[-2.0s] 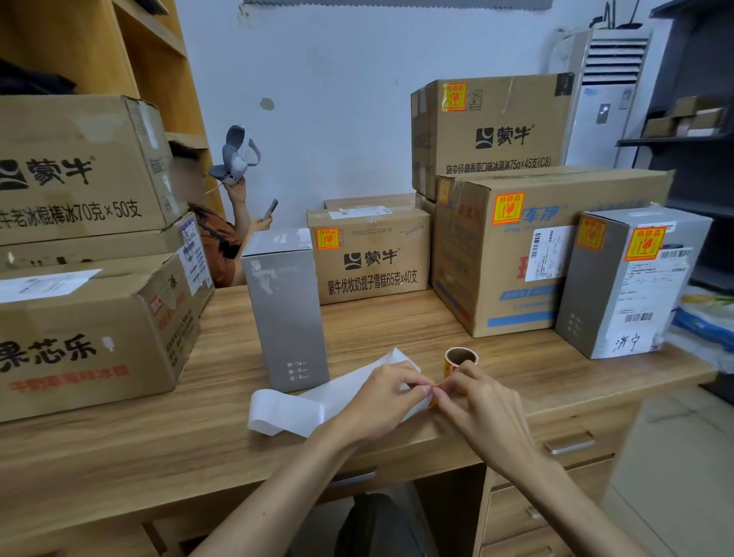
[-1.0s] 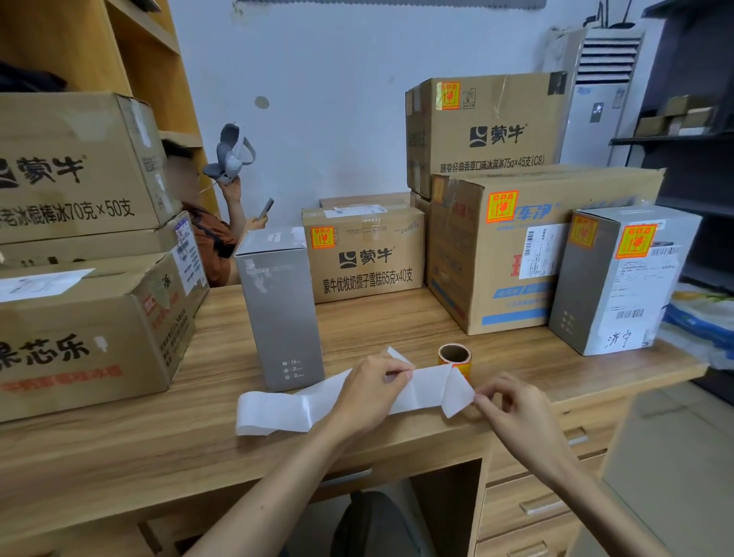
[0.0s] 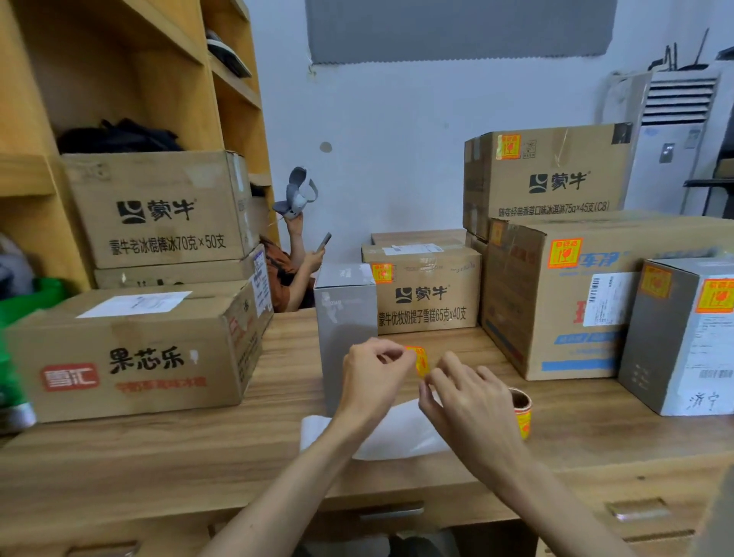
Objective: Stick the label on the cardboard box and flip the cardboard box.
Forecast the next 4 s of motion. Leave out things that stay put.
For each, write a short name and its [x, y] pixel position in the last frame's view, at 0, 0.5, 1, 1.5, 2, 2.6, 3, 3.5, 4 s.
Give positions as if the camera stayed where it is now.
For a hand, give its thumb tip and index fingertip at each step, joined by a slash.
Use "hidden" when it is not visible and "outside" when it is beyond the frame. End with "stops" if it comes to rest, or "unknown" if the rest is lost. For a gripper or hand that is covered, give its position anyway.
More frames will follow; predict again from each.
yellow and red fragile label: [416, 361] [361, 345] [339, 314] [336, 312] [336, 307] stops
left hand: [412, 352]/[415, 356] [345, 340]/[348, 341] [327, 312]/[324, 313] [325, 310]/[321, 312] [324, 307]/[320, 310] [326, 306]/[311, 307] [331, 307]/[321, 272] [326, 292]/[323, 283] [320, 290]/[323, 283]
right hand: [430, 374]/[442, 389] [378, 336]/[381, 345] [353, 312]/[361, 317] [348, 307]/[355, 312] [349, 305]/[358, 310] [348, 304]/[357, 305] [346, 301]/[356, 276] [341, 295]/[352, 284] [344, 304]/[353, 283]

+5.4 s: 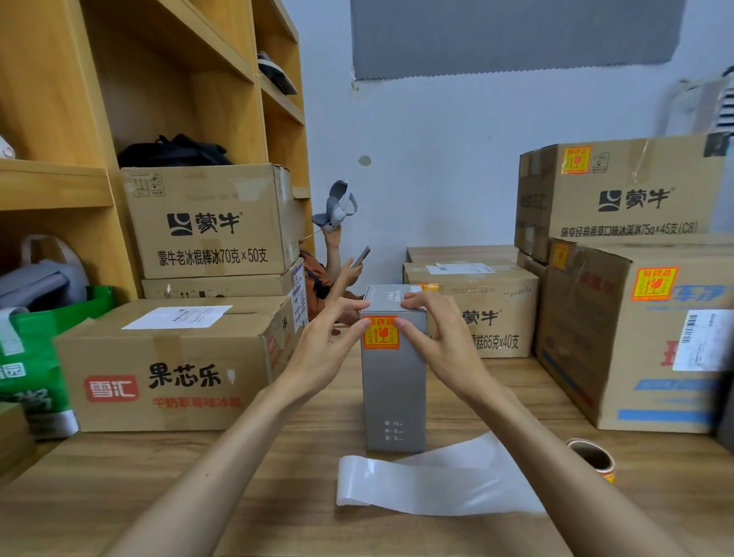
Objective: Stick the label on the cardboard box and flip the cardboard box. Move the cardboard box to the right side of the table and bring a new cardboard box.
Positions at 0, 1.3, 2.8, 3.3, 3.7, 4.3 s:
tall gray cardboard box: [393, 370] [485, 327] [724, 394] [693, 396] stops
yellow and red fragile label: [381, 332] [436, 272] [653, 324] [666, 321] stops
left hand: [367, 318]/[371, 304] [469, 339]/[452, 293] [694, 407]/[658, 351] [615, 378]/[606, 336] [346, 340]/[342, 319] [125, 370]/[116, 333]
right hand: [398, 320]/[402, 308] [509, 323]/[521, 299] outside [706, 388]/outside [440, 340]/[460, 340] [233, 348]/[250, 324]

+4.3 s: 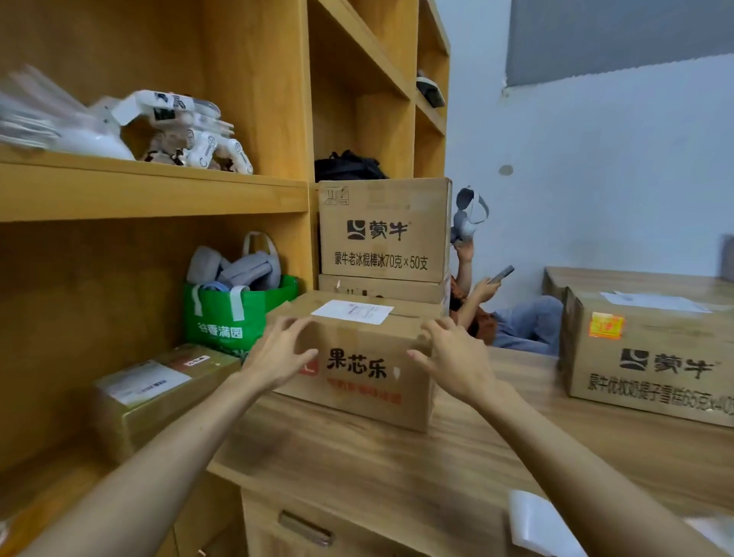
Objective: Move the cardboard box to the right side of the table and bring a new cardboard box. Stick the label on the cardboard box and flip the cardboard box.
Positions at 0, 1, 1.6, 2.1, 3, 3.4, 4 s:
brown cardboard box with red logo (果芯乐): [353, 359] [493, 391] [632, 420] stops
left hand: [317, 349]/[311, 317] [390, 372]/[397, 335] [499, 388]/[501, 355] [659, 458]/[668, 424] [731, 541]/outside [714, 546]/outside outside
right hand: [408, 348]/[421, 327] [595, 399]/[591, 367] outside outside outside outside outside

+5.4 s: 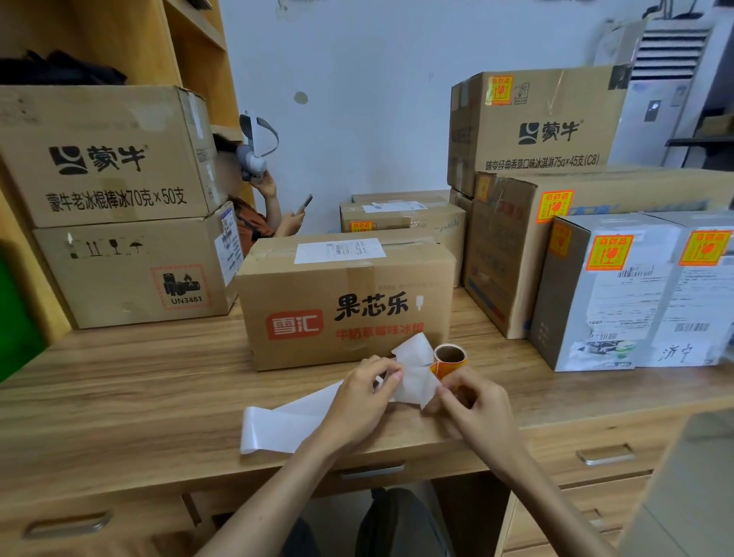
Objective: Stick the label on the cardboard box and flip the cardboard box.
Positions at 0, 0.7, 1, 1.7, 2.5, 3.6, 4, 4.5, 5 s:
yellow and red fragile label: [428, 388] [461, 376] [426, 342] [367, 317] [310, 305] [272, 294] [263, 291] stops
left hand: [398, 371]/[408, 373] [409, 370]/[411, 355] [396, 350]/[393, 337] [358, 329]/[364, 323] [283, 314]/[285, 305] [255, 299]/[256, 296] [249, 291]/[247, 294] stops
right hand: [438, 390]/[438, 401] [482, 380]/[490, 392] [447, 343]/[448, 353] [381, 313]/[375, 320] [321, 305]/[322, 308] [291, 292]/[292, 295] [278, 291]/[286, 296] [275, 291]/[278, 296] [275, 292]/[279, 296]

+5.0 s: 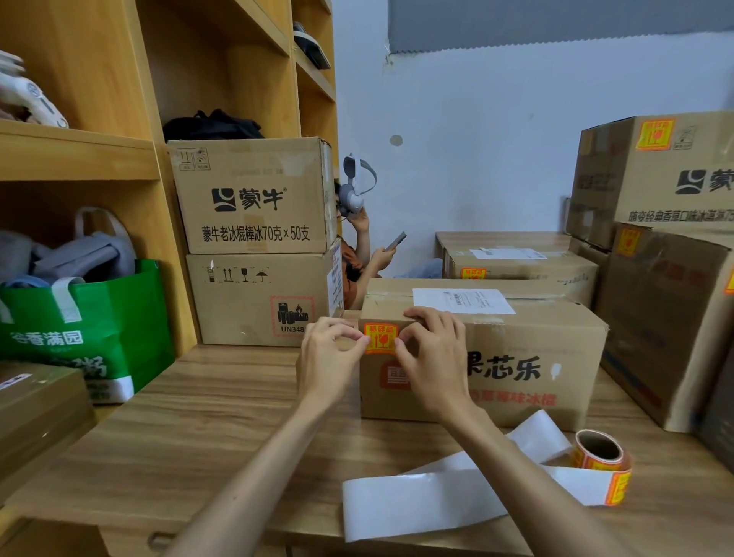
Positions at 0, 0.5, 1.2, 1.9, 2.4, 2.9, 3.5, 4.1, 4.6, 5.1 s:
brown cardboard box with red logo (果芯乐): [479, 353] [479, 353] [479, 353] [479, 353] [479, 353] [486, 354] [430, 384] [411, 380] [414, 396] [436, 376]
yellow and red fragile label: [380, 338] [380, 336] [390, 345] [390, 344] [389, 343] [387, 353] [355, 383] [369, 387] hidden hidden
left hand: [370, 337]/[364, 340] [369, 332]/[355, 305] [385, 329]/[373, 322] [380, 343]/[375, 318] [381, 353]/[373, 313] [379, 363]/[377, 317] [304, 337]/[313, 318] [303, 327]/[308, 320] [337, 385]/[345, 351] [376, 366]/[376, 336]
right hand: [396, 340]/[400, 344] [395, 337]/[407, 334] [401, 329]/[421, 322] [405, 343]/[422, 325] [404, 354]/[422, 323] [402, 362]/[417, 328] [338, 400]/[372, 356] [338, 393]/[376, 361] [476, 396]/[467, 343] [498, 365]/[487, 330]

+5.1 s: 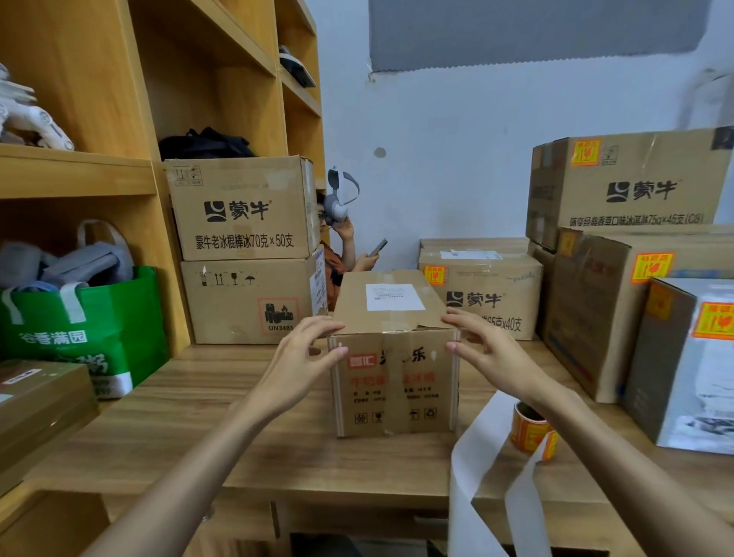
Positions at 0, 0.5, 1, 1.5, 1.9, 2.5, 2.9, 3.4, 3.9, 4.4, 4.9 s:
brown cardboard box with red logo (果芯乐): [395, 354] [387, 345] [376, 338] [383, 338] stops
label roll with white backing strip: [534, 430] [534, 430] [534, 430] [534, 430] [534, 430] [543, 430] [540, 426] [555, 428] stops
left hand: [345, 348]/[346, 324] [340, 339]/[341, 316] [330, 330]/[330, 307] [338, 331]/[338, 307] [338, 334]/[339, 305] [567, 433]/[524, 427] [535, 427]/[527, 431] [515, 420]/[514, 422] [516, 421]/[520, 426] [527, 424]/[537, 432] [524, 427]/[539, 430]
right hand: [447, 345]/[439, 317] [439, 336]/[432, 310] [424, 330]/[419, 305] [432, 332]/[427, 307] [433, 333]/[429, 306] [556, 402]/[551, 401] [551, 429]/[540, 420] [542, 423]/[543, 422] [543, 423]/[544, 418] [526, 432]/[538, 436] [533, 433]/[546, 437]

